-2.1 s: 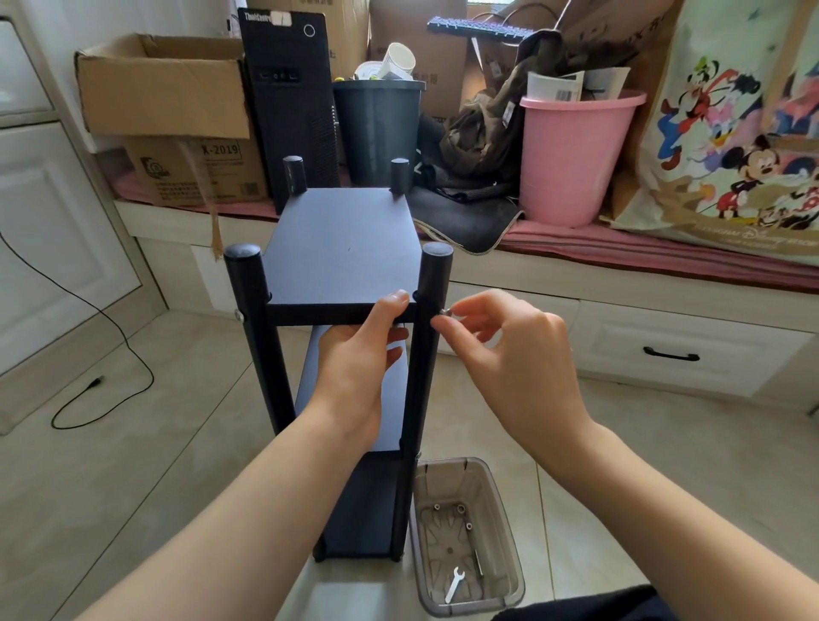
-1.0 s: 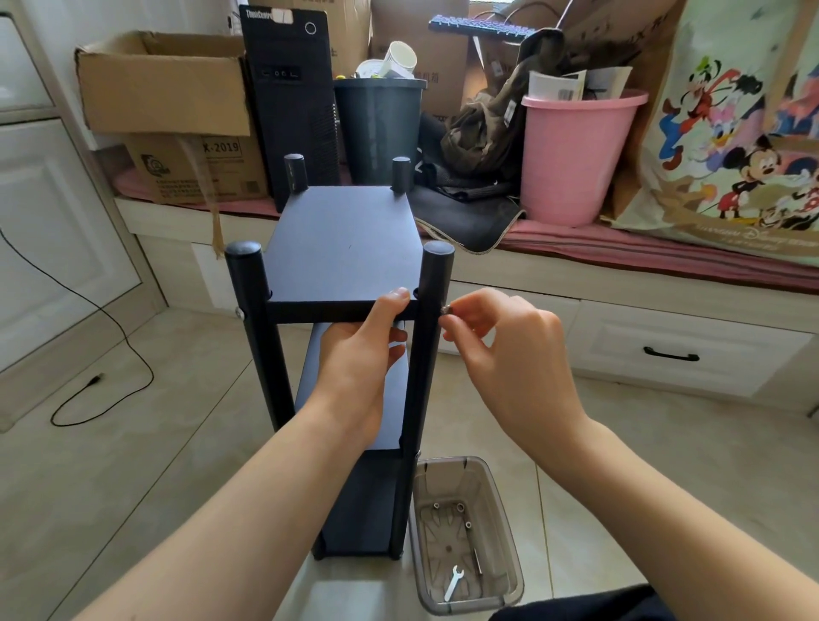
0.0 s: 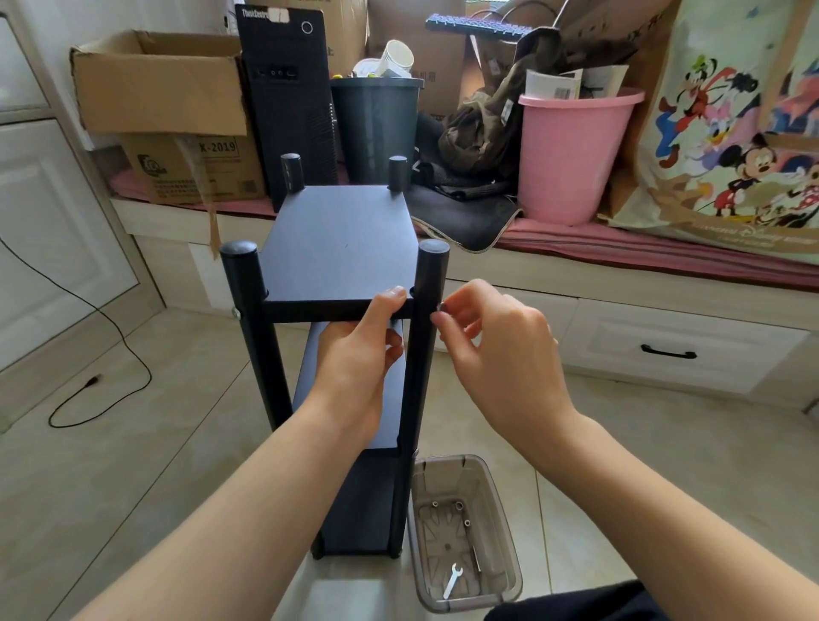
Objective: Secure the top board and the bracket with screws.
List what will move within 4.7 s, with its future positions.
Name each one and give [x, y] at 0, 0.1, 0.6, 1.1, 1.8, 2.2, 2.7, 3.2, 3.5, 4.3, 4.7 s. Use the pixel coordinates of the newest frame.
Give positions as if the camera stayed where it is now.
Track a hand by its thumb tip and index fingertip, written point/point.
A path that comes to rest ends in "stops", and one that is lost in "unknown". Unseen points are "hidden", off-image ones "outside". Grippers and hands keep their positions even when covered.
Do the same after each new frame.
left hand: [396, 288]/[400, 294] [397, 288]/[402, 295] [398, 287]/[400, 304] [396, 290]/[401, 295] [407, 300]/[391, 300] [439, 305]/[393, 269] [438, 298]/[397, 271] [437, 292]/[401, 279] [436, 292]/[395, 287] [440, 294]/[400, 294] [443, 292]/[406, 288]
right hand: [433, 309]/[441, 313] [431, 304]/[443, 321] [437, 306]/[446, 317] [431, 304]/[430, 307] [462, 292]/[429, 309] [459, 272]/[417, 294] [467, 338]/[444, 357] [455, 486]/[452, 498] [438, 500]/[442, 509] [437, 498]/[442, 508] [441, 499]/[445, 500]

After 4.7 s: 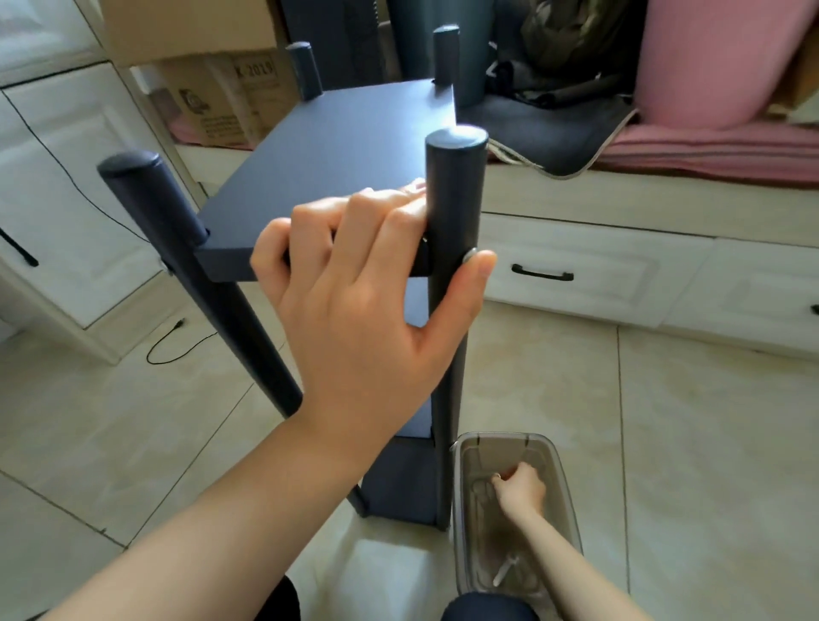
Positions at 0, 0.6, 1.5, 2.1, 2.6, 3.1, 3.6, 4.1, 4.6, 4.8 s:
black three-tier shelf rack: [352, 320] [352, 334] [190, 363] [214, 399] [245, 409] [264, 401] [267, 404] [273, 402] [281, 401] [280, 399]
left hand: [470, 231]/[420, 226] [459, 238]/[414, 211] outside outside/[7, 471] [67, 534]/[87, 518] [134, 542]/[124, 531] [129, 553]/[142, 496] [141, 546]/[149, 486] [143, 546]/[154, 491] [145, 547]/[156, 493]
right hand: [499, 479]/[504, 479] [512, 346]/[498, 352] [159, 325]/[164, 334] [157, 407]/[161, 415] [201, 438]/[200, 446] [227, 446]/[227, 449] [228, 460]/[230, 461] [215, 470]/[220, 467] [186, 498]/[187, 499] [179, 505]/[174, 507]

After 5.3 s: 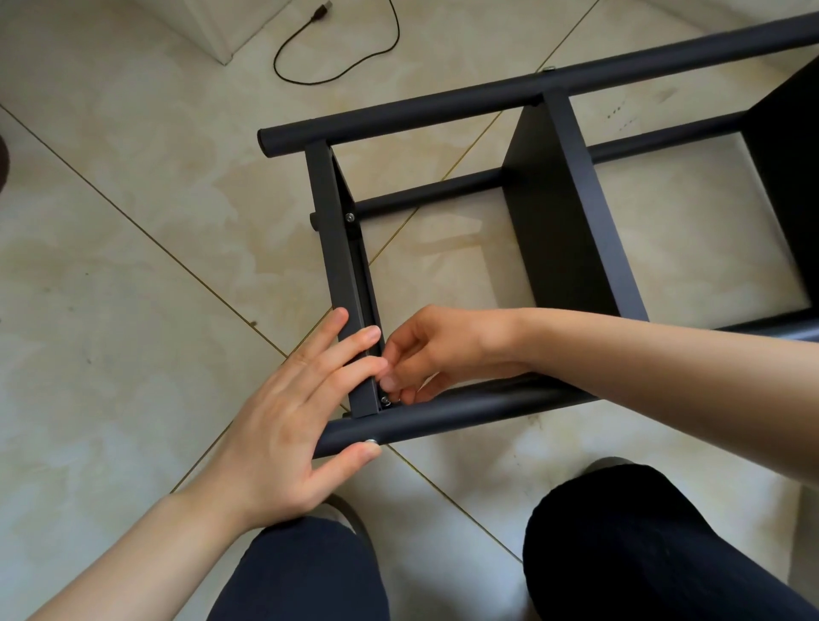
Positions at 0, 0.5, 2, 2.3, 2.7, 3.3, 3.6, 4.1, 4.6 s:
right hand: [382, 386]/[380, 386] [376, 395]/[369, 400] [369, 401]/[377, 411] [368, 403]/[372, 410] [370, 403]/[374, 412] [372, 401]/[377, 408] [370, 397]/[379, 408] [368, 398]/[375, 408] [370, 396]/[382, 405]

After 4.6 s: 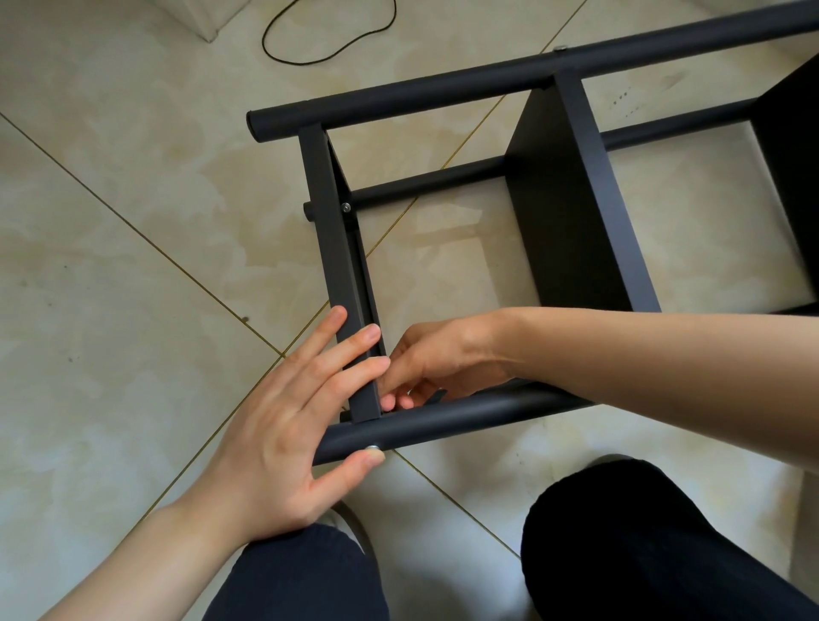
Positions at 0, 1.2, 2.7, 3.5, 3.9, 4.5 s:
black three-tier shelf rack: [578, 209] [577, 207] [582, 207] [597, 223] [615, 232] [653, 210]
silver screw: [372, 447] [372, 448] [371, 447] [369, 442] [369, 440] [361, 395]
left hand: [380, 439]/[385, 356] [381, 438]/[386, 357] [384, 435]/[385, 359] [378, 441]/[315, 368] [419, 422]/[400, 394] [421, 366]/[390, 356]
right hand: [370, 397]/[383, 407] [372, 400]/[380, 413] [369, 401]/[377, 412] [471, 397]/[451, 391] [498, 402]/[477, 393] [535, 371]/[506, 355]

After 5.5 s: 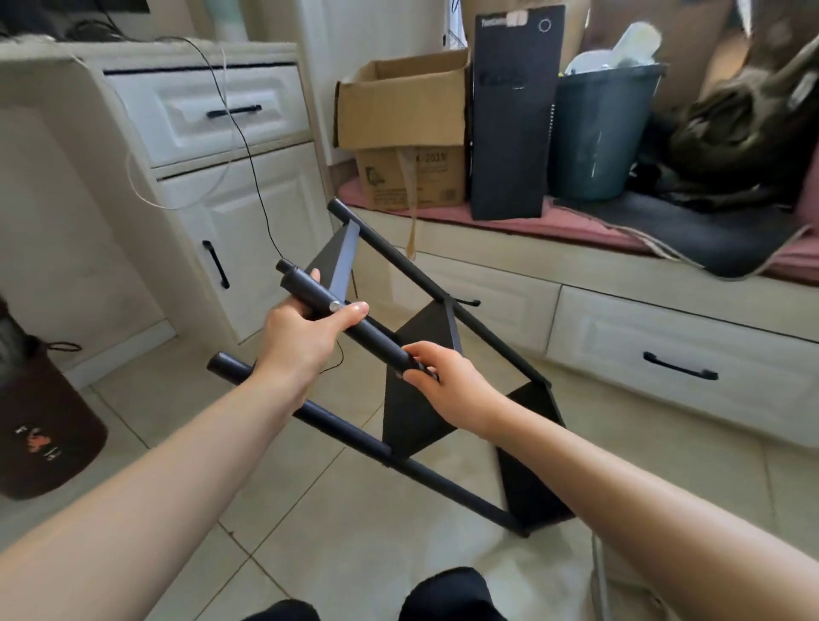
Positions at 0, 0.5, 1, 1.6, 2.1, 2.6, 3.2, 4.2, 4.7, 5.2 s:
black three-tier shelf rack: [422, 378] [402, 376] [392, 400] [395, 424] [396, 420] [417, 405] [440, 394] [507, 480] [519, 481] [559, 465]
silver screw: [335, 306] [365, 266] [352, 319] [294, 365] [288, 365] [283, 366] hidden hidden hidden hidden
left hand: [361, 298]/[312, 267] [394, 263]/[357, 207] [384, 331]/[384, 250] [320, 384]/[344, 289] [352, 311]/[370, 299] [419, 321]/[410, 256] [459, 300]/[427, 266] [546, 350]/[570, 296] [571, 359]/[575, 295] [674, 371]/[605, 278]
right hand: [405, 372]/[395, 350] [396, 370]/[395, 348] [362, 427]/[369, 400] [316, 450]/[325, 424] [468, 341]/[471, 344] [510, 324]/[534, 289] [551, 340]/[553, 324] [614, 418]/[609, 401] [611, 417]/[609, 398] [642, 391]/[639, 388]

